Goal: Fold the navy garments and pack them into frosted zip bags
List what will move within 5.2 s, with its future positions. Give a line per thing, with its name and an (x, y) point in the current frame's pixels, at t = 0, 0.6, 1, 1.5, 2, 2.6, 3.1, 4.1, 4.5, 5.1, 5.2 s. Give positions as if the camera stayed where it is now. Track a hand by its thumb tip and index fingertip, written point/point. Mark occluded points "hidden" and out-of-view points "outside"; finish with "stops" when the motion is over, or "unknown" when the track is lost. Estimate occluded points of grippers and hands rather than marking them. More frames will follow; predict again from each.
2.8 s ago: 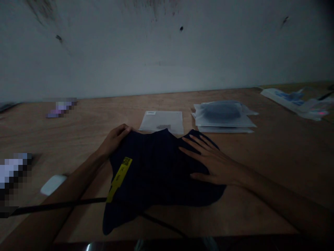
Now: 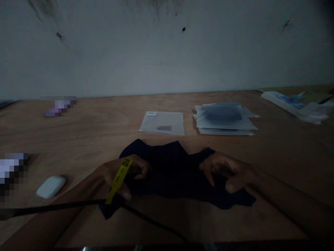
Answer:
navy garment: (175, 174) (175, 160) (173, 155) (174, 153) (174, 155) (175, 154) (177, 154) (166, 159) (156, 162) (169, 160) (168, 160)
left hand: (130, 205)/(135, 181) (129, 134)/(136, 141) (133, 141)/(138, 142) (138, 142)/(145, 133) (151, 163)/(159, 144) (151, 163)/(159, 145) (150, 162)/(159, 145) (144, 145)/(151, 125) (149, 153)/(151, 129) (153, 170)/(164, 163) (154, 173)/(165, 163)
right hand: (230, 195)/(213, 186) (203, 141)/(200, 135) (201, 142)/(201, 136) (208, 141)/(201, 129) (194, 166)/(184, 146) (200, 143)/(206, 140) (202, 145)/(209, 141) (167, 149)/(165, 132) (158, 153)/(153, 144) (189, 166)/(175, 154) (190, 165)/(177, 153)

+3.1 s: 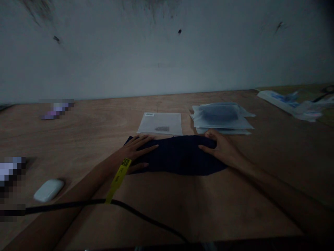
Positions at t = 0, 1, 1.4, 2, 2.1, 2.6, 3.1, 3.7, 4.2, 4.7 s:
navy garment: (175, 155) (163, 159) (154, 162) (167, 161) (167, 160) (173, 157) (174, 156) (176, 162) (167, 166) (170, 163)
left hand: (149, 163)/(157, 146) (142, 146)/(148, 126) (147, 153)/(149, 130) (151, 170)/(162, 163) (152, 173)/(163, 163) (151, 183)/(164, 166) (152, 189)/(166, 163) (157, 177)/(167, 168) (157, 173)/(169, 159) (159, 177)/(164, 161)
right hand: (199, 144)/(207, 141) (165, 149)/(163, 132) (156, 153)/(150, 145) (187, 166)/(173, 154) (188, 165)/(175, 153) (188, 151)/(191, 135) (190, 152)/(189, 130) (192, 160)/(192, 141) (184, 194)/(170, 186) (179, 184)/(179, 167)

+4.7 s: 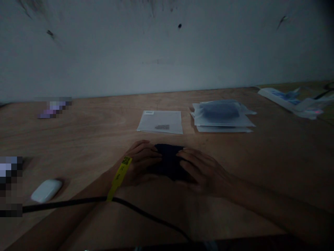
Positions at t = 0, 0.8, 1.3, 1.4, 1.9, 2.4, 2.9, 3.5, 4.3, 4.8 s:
navy garment: (170, 162) (164, 182) (166, 184) (166, 184) (166, 180) (172, 166) (180, 161) (177, 154) (171, 147) (172, 145)
frosted zip bag with label: (161, 121) (161, 122) (165, 138) (167, 137) (170, 140) (175, 138) (174, 143) (174, 148) stops
left hand: (159, 176)/(165, 160) (155, 143)/(157, 129) (151, 156)/(158, 150) (153, 158)/(161, 154) (159, 164)/(167, 156) (157, 161)/(166, 154) (164, 175)/(174, 168) (168, 181)/(178, 174) (159, 172)/(164, 173) (156, 170)/(165, 168)
right hand: (180, 183)/(179, 166) (183, 183)/(177, 182) (184, 187)/(178, 185) (184, 189)/(179, 187) (182, 180)/(177, 178) (194, 158)/(180, 153) (196, 153)/(185, 148) (193, 156)/(183, 153) (184, 165)/(178, 155) (190, 160)/(182, 154)

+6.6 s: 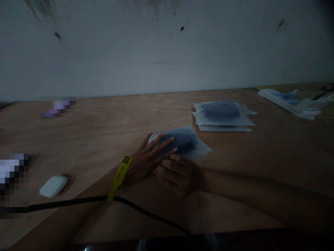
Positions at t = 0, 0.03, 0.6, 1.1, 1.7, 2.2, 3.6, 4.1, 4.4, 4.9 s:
navy garment: (176, 144) (176, 144) (174, 145) (171, 141) (178, 145) (219, 111) (221, 111) (221, 111) (219, 111) (211, 115)
frosted zip bag with label: (178, 146) (178, 145) (173, 147) (170, 143) (178, 153) (217, 111) (220, 113) (220, 113) (218, 112) (209, 116)
left hand: (162, 164)/(176, 151) (162, 165)/(177, 152) (151, 165)/(170, 159) (151, 161)/(163, 155) (156, 157)/(165, 144) (159, 160)/(166, 143) (157, 152)/(161, 137) (157, 151)/(161, 137) (157, 151)/(161, 137) (157, 151)/(160, 134)
right hand: (160, 179)/(156, 174) (160, 179)/(155, 174) (184, 171)/(178, 169) (208, 156)/(200, 155) (194, 153)/(181, 146) (226, 121)/(216, 108) (197, 140)/(189, 132) (199, 136)/(193, 126) (218, 117)/(226, 101) (213, 121)/(210, 112)

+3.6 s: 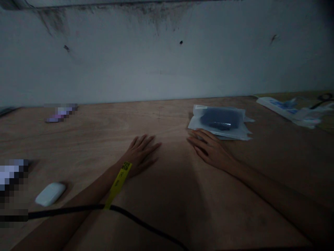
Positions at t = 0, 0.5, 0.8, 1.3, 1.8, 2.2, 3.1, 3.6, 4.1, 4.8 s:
navy garment: (219, 119) (219, 119) (218, 119) (210, 123) (172, 149) (171, 153) (167, 149) (168, 150) (171, 152) (165, 152)
frosted zip bag with label: (219, 121) (219, 121) (217, 120) (208, 124) (172, 151) (171, 156) (167, 150) (167, 152) (170, 153) (162, 153)
left hand: (156, 159)/(161, 144) (156, 159)/(161, 144) (156, 159)/(160, 144) (156, 158)/(159, 141) (161, 178)/(168, 148) (159, 175)/(170, 158) (154, 164)/(167, 159) (155, 166)/(168, 161) (159, 169)/(170, 163) (166, 179)/(177, 177)
right hand: (196, 148)/(188, 139) (199, 144)/(192, 134) (217, 125)/(224, 109) (212, 129)/(209, 120) (185, 166)/(179, 146) (187, 181)/(178, 154) (193, 167)/(194, 166) (192, 167)/(191, 167) (189, 171)/(188, 168) (192, 170)/(184, 168)

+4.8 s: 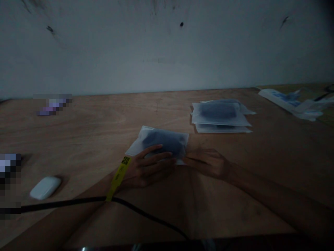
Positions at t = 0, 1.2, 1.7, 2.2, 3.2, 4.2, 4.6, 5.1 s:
navy garment: (163, 145) (168, 145) (168, 143) (169, 143) (174, 147) (170, 166) (176, 168) (177, 166)
frosted zip bag with label: (160, 146) (167, 147) (169, 146) (168, 145) (172, 138) (155, 127) (154, 125) (153, 124)
left hand: (164, 172)/(175, 170) (157, 172)/(155, 168) (153, 156)/(152, 158) (158, 157)/(157, 159) (159, 161)/(166, 142) (143, 141)/(147, 130) (145, 140)/(147, 129) (155, 168)/(164, 144)
right hand: (190, 163)/(182, 161) (195, 162)/(195, 158) (190, 179)/(176, 171) (184, 168)/(174, 161) (184, 163)/(180, 157) (190, 187)/(178, 177) (190, 167)/(185, 159) (187, 170)/(179, 162)

